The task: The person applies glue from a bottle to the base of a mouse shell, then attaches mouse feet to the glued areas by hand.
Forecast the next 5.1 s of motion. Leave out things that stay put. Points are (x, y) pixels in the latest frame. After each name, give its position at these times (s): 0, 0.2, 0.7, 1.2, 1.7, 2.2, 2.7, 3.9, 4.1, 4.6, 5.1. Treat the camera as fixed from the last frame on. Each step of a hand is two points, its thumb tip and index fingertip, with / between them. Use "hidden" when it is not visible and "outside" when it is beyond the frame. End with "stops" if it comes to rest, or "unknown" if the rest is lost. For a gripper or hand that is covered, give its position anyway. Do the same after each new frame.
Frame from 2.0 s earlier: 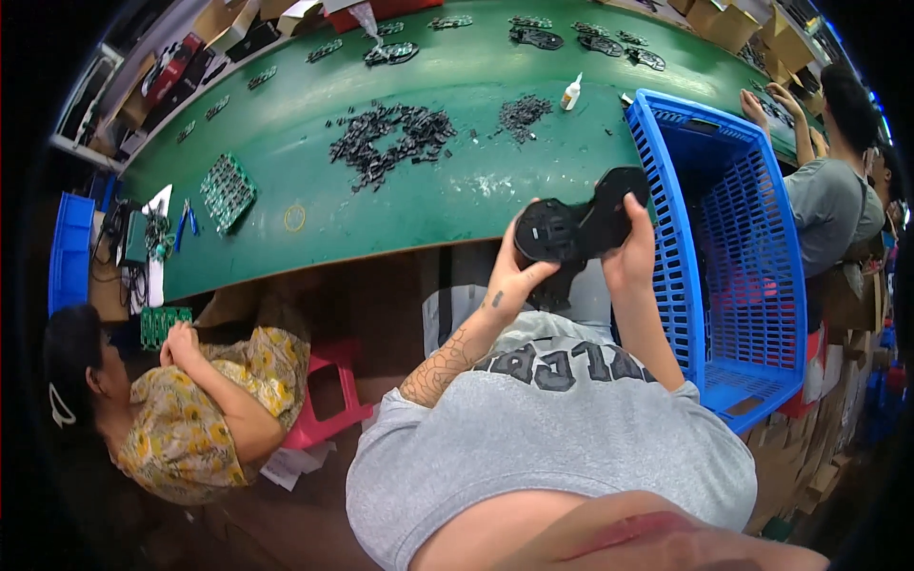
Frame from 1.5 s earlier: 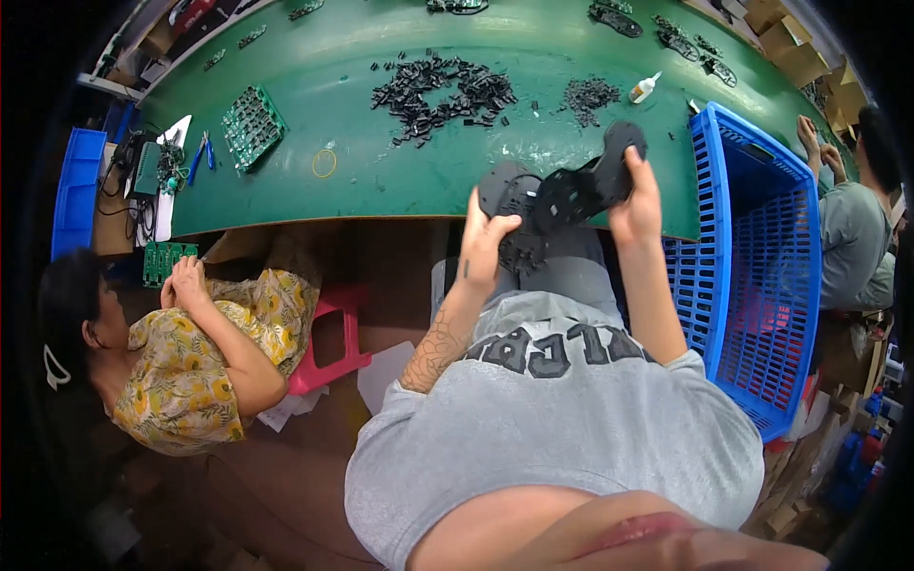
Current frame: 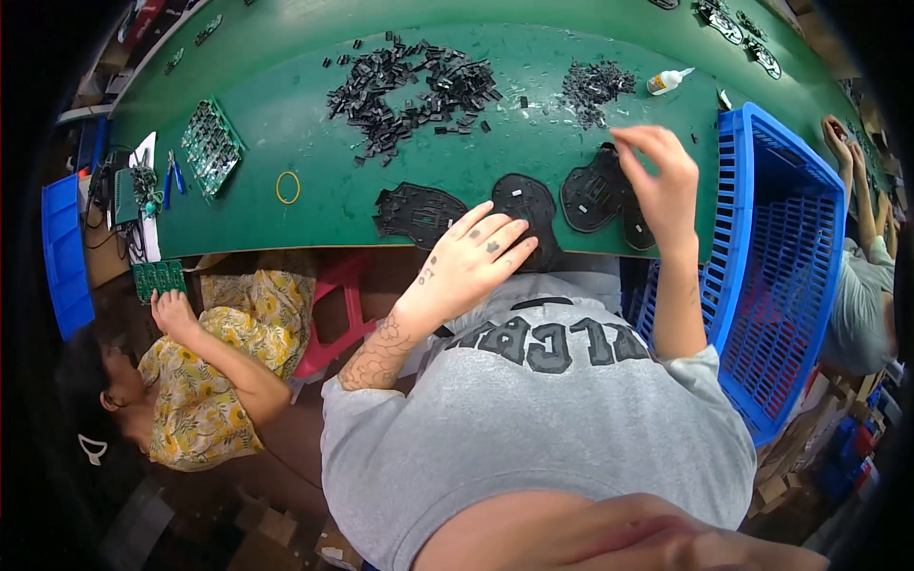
black mouse base shell: (420, 214) (420, 214) (420, 214) (450, 192) stops
black mouse base shell: (526, 214) (527, 207) (541, 173) (518, 176) stops
left hand: (505, 263)/(531, 241) (545, 251)/(553, 221) (529, 224)/(520, 175) (468, 236)/(479, 212) (483, 244)/(478, 225) (485, 242)/(481, 223) (476, 241)/(479, 218) (532, 240)/(539, 221) (531, 239)/(539, 221) (529, 241)/(538, 220) (526, 234)/(538, 214)
right hand: (617, 151)/(617, 142) (598, 124)/(606, 114) (611, 120)/(616, 115) (566, 178)/(562, 169) (501, 213)/(495, 204) (500, 207)/(494, 198) (588, 127)/(594, 121) (563, 212)/(559, 200) (562, 210)/(557, 197) (561, 210)/(560, 200) (570, 170)/(574, 162)

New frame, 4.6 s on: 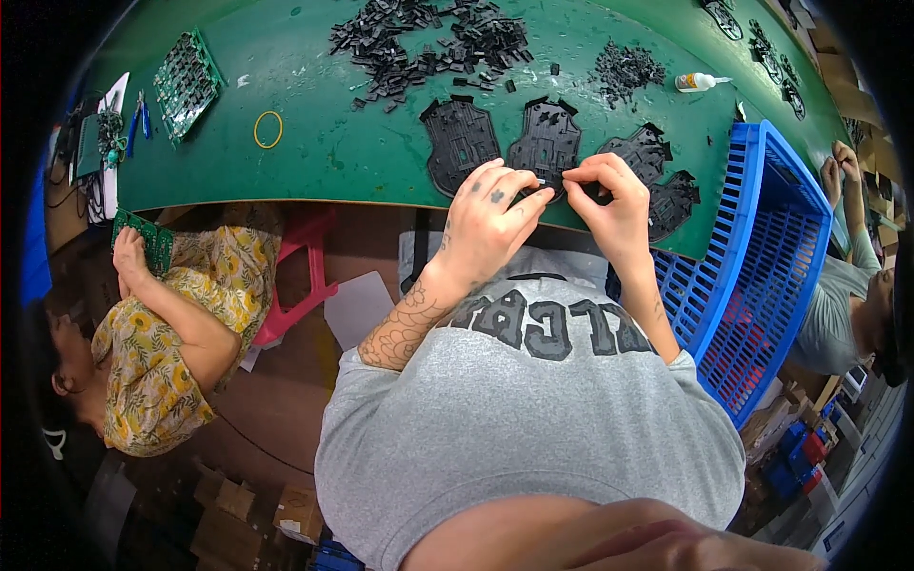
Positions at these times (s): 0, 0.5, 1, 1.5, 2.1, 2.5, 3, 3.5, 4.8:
black mouse base shell: (637, 153) (637, 153) (637, 153) (627, 154) (620, 154) stops
left hand: (533, 213)/(547, 193) (531, 206)/(549, 187) (542, 211)/(559, 190) (578, 227)/(604, 190) (577, 229)/(600, 190) (578, 228)/(601, 190) (587, 225)/(616, 187) (582, 224)/(609, 184) (585, 229)/(613, 190)
right hand: (570, 186)/(571, 176) (588, 147)/(592, 139) (639, 108)/(644, 104) (636, 195)/(637, 184) (622, 190)/(626, 180) (622, 186)/(626, 178) (622, 96)/(624, 89) (627, 91)/(632, 87) (612, 96)/(614, 88)

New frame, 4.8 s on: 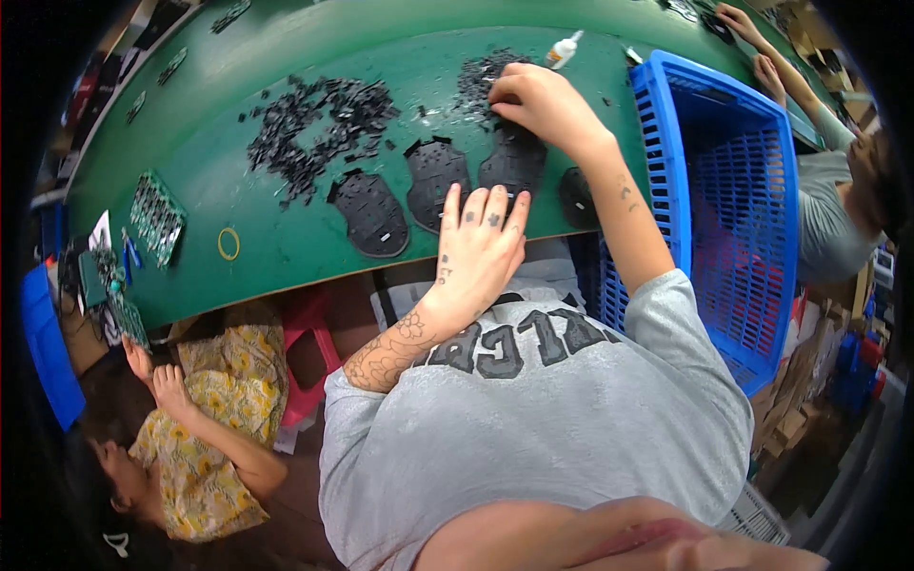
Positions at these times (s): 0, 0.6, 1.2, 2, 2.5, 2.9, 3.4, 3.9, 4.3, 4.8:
black mouse base shell: (578, 196) (578, 196) (595, 183) (594, 182) (575, 176) stops
small white glue bottle: (563, 50) (563, 50) (563, 50) (563, 50) (563, 50) (577, 68) (648, 195) (630, 204) stops
left hand: (518, 241)/(527, 195) (535, 248)/(546, 208) (559, 251)/(586, 223) (557, 252)/(587, 224) (564, 240)/(585, 220) (564, 239)/(582, 222) (563, 242)/(579, 229) (568, 243)/(576, 230) (563, 244)/(579, 229) (561, 244)/(579, 231)
right hand: (497, 106)/(498, 97) (583, 138)/(578, 126) (604, 220)/(606, 208) (601, 214)/(609, 213) (582, 105)/(610, 73) (569, 85)/(577, 64) (654, 181)/(639, 185) (615, 184)/(622, 200) stops

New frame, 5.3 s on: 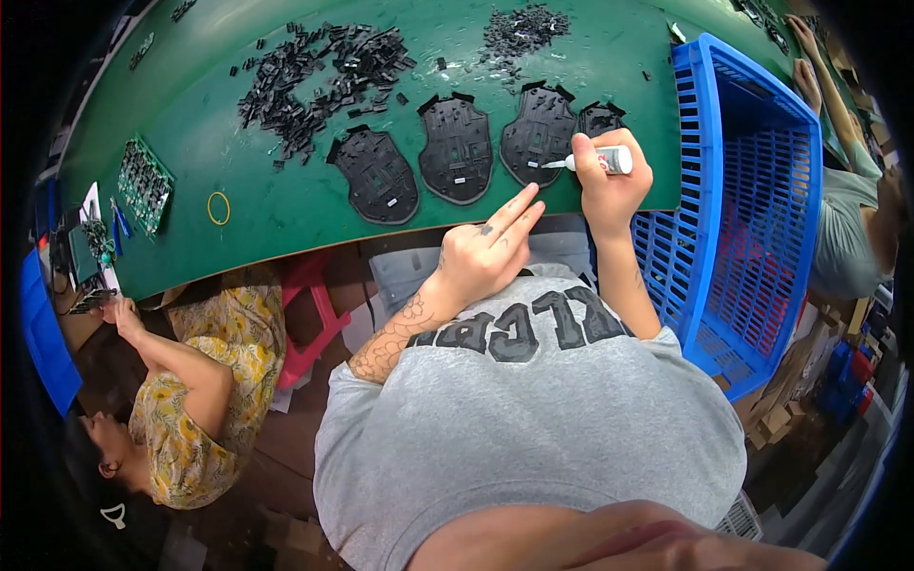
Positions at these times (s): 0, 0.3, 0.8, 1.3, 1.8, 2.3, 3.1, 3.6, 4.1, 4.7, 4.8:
black mouse base shell: (376, 176) (376, 176) (376, 176) (376, 176) (376, 176) (376, 176) (371, 176) outside outside stops
small white glue bottle: (601, 160) (592, 156) (523, 160) (521, 151) (431, 161) (435, 148) (731, 253) stops
left hand: (515, 236)/(537, 208) (515, 234)/(534, 205) (475, 244)/(486, 215) (465, 245)/(476, 216) (424, 253)/(426, 226) (413, 250)/(415, 226) (339, 154)/(340, 137) outside outside outside outside
right hand: (572, 135)/(587, 153) (563, 132)/(578, 151) (487, 148)/(509, 157) (483, 136)/(506, 147) (396, 164)/(425, 164) (408, 141)/(429, 141) (748, 255)/(730, 238) (747, 248)/(730, 239) (747, 252)/(730, 244) stops

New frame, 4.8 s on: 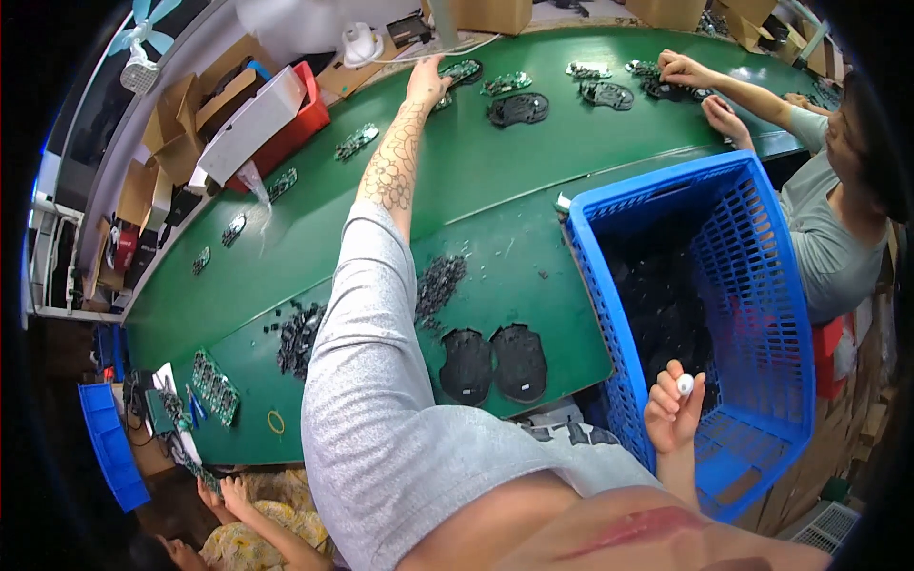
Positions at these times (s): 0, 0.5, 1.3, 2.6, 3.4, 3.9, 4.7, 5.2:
black mouse base shell: (413, 381) (413, 381) (413, 381) (413, 381) (413, 381) (414, 390) (335, 181) (344, 180)
black mouse base shell: (466, 365) (466, 365) (466, 365) (469, 361) (403, 145) (429, 128) stops
small white glue bottle: (684, 384) (682, 375) (705, 378) (703, 372) (703, 374) (710, 370) (590, 309) (562, 267)
mouse base with green circuit board: (460, 73) (549, 58) stops
left hand: (450, 80)/(440, 60) (447, 96)/(446, 85) (526, 220)/(524, 200) (466, 339)/(478, 304) (393, 156)/(361, 147) (410, 370)/(410, 344) (319, 207)/(303, 181) (454, 408)/(459, 377)
right hand: (704, 370)/(680, 377) (702, 360)/(678, 365) (720, 362)/(700, 365) (719, 359)/(699, 363) (719, 362)/(701, 364) (724, 359)/(707, 360) (576, 318)/(578, 292) (542, 287)/(571, 242)

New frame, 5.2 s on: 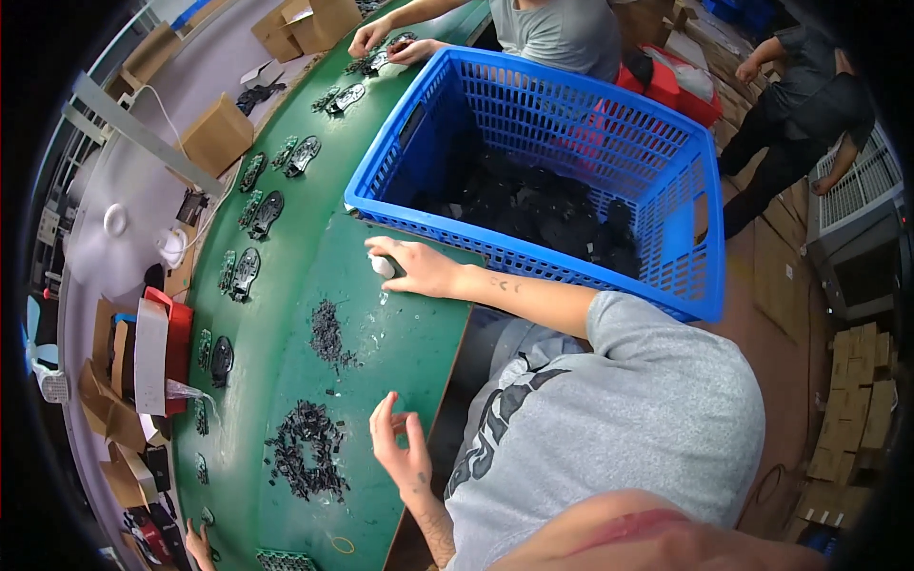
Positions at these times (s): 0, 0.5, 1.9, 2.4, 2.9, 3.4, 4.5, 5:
stack of black mouse shells: hidden hidden hidden hidden hidden (557, 187) (583, 209) (457, 377)
left hand: (413, 416)/(391, 392) (459, 381)/(447, 351) (458, 382)/(449, 353) (462, 380)/(450, 353) (460, 380)/(450, 355) (462, 381)/(453, 354) (463, 379)/(439, 350) (458, 395)/(406, 371)
right hand: (385, 288)/(372, 244) (545, 189)/(561, 170) (526, 261)/(501, 219) (512, 259)/(503, 215) (533, 227)/(520, 191) (563, 206)/(546, 175) (603, 214)/(562, 165) (454, 364)/(417, 343)

